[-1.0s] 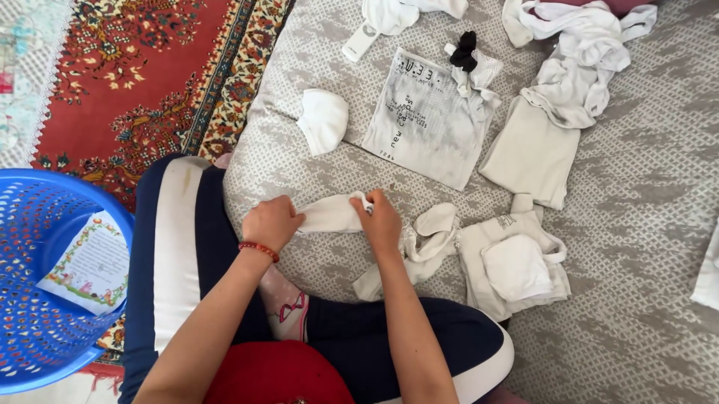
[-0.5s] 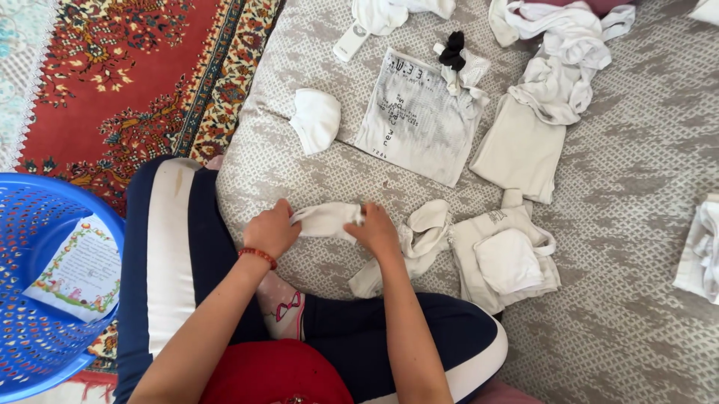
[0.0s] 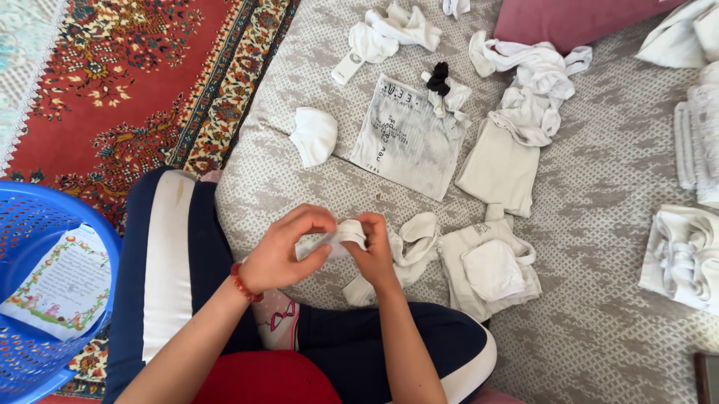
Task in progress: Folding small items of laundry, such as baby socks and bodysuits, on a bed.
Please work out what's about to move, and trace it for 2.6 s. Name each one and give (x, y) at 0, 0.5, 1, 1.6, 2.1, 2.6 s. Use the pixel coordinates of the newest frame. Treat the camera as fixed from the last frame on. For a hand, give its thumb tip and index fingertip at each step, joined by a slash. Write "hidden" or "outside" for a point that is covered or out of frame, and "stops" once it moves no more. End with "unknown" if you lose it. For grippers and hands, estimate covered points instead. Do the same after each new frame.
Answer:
white baby socks: (340, 237) (326, 268) (333, 260) (333, 259) (342, 267) (353, 240)
left hand: (331, 245)/(332, 225) (326, 245)/(331, 234) (333, 250)/(340, 229) (332, 233)/(339, 216) (352, 256)/(349, 241) (333, 251)/(329, 252)
right hand: (342, 241)/(354, 220) (337, 246)/(349, 241) (342, 243)/(357, 228) (354, 240)/(356, 235) (355, 245)/(350, 234) (383, 220)/(389, 212)

